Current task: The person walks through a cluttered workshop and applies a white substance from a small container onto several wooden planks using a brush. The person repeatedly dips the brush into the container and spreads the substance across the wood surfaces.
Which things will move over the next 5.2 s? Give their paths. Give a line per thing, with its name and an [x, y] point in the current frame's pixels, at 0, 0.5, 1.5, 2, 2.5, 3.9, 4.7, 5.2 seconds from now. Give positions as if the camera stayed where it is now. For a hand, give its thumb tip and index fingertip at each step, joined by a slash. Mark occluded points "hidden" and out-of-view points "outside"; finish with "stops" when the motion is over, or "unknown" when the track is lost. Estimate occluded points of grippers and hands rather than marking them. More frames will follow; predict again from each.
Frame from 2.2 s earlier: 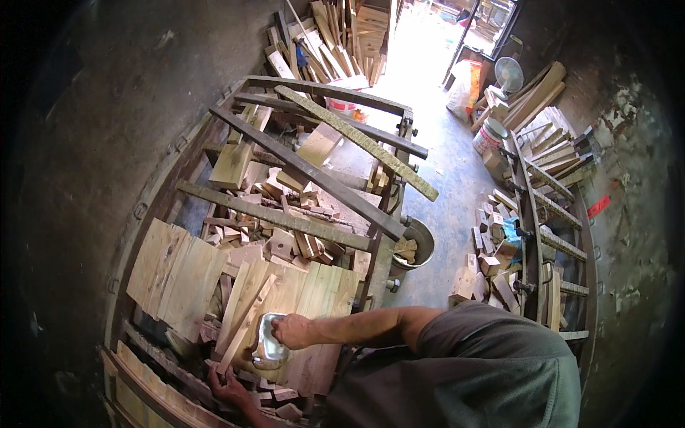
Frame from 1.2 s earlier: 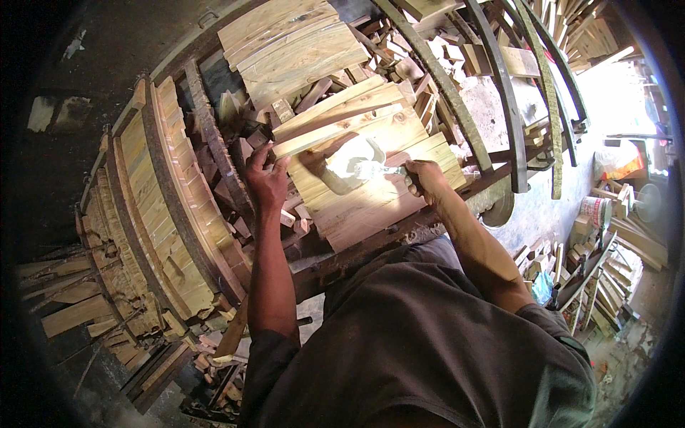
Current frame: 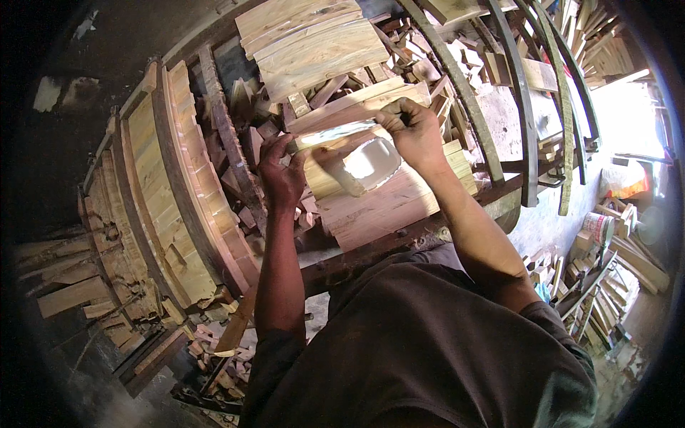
small glue brush: [366, 125] [406, 113] [388, 116] [367, 123] [334, 135] [322, 140] [370, 120] [360, 127]
right hand: [377, 116]/[382, 116] [425, 108]/[431, 107] [398, 130]/[398, 118] [375, 128]/[381, 117] [352, 137]/[351, 127] [342, 140]/[340, 131] [395, 117]/[393, 114] [366, 139]/[364, 125]

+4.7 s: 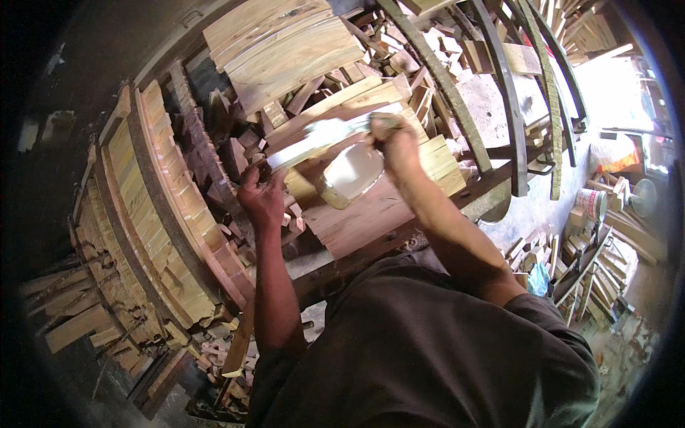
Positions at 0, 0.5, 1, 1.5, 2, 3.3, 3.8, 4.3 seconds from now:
small glue brush: [348, 126] [336, 139] [358, 123] [432, 107] [358, 124] [378, 154] stops
narrow pale wooden plank: [333, 135] [332, 135] [332, 137] [331, 133] [330, 133] [320, 131] [312, 98] [316, 95]
left hand: [282, 170]/[269, 163] [281, 173]/[271, 165] [280, 173]/[269, 167] [276, 172]/[265, 165] [276, 171]/[265, 163] [266, 164]/[263, 162] [264, 123]/[262, 125] [263, 127]/[260, 129]
right hand: [374, 121]/[371, 118] [343, 151]/[339, 138] [386, 120]/[379, 118] [442, 108]/[444, 107] [374, 126]/[374, 118] [394, 109]/[387, 100] [382, 74]/[378, 67] [381, 78]/[376, 66]

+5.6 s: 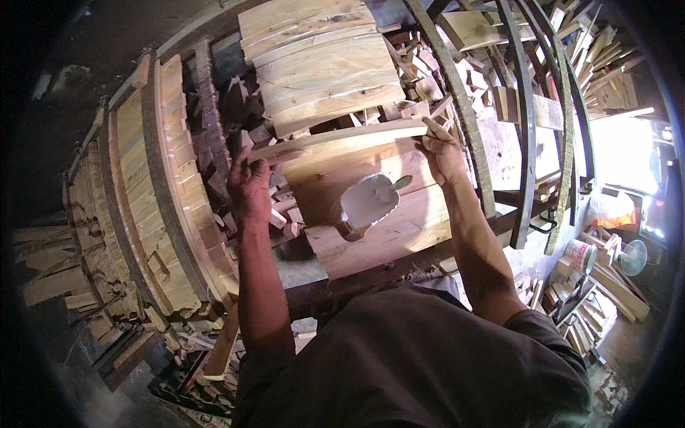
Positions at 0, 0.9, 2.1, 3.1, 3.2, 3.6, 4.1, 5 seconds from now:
small glue brush: [395, 187] [375, 190] [415, 213] [368, 175] [367, 170] [398, 154] [412, 151] [359, 178]
narrow pale wooden plank: [337, 137] [337, 163] [338, 167] [345, 171] [345, 171] [348, 162] stops
left hand: [259, 162]/[249, 147] [285, 188]/[259, 163] [283, 188]/[271, 166] [298, 190]/[287, 169] [296, 189]/[288, 168] [287, 181]/[281, 161] [276, 175]/[269, 158] [289, 176]/[268, 150]
right hand: [424, 138]/[421, 123] [378, 194]/[375, 179] [429, 205]/[424, 209] [385, 166]/[384, 166] [388, 163]/[388, 162] [410, 152]/[409, 150] [426, 157]/[427, 154] [370, 183]/[373, 179]

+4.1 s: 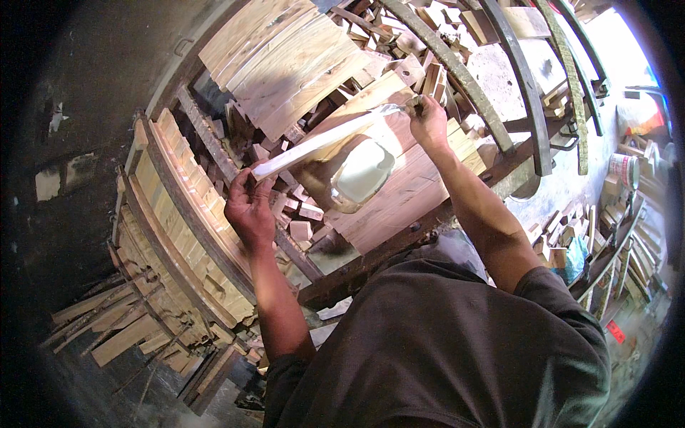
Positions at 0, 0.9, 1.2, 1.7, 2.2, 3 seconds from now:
small glue brush: [396, 108] [321, 154] [386, 121] [352, 133] [404, 102] [414, 109]
right hand: [413, 108]/[413, 105] [337, 155]/[339, 150] [396, 117]/[398, 118] [367, 124]/[367, 130] [417, 98]/[417, 107] [423, 114]/[427, 114]

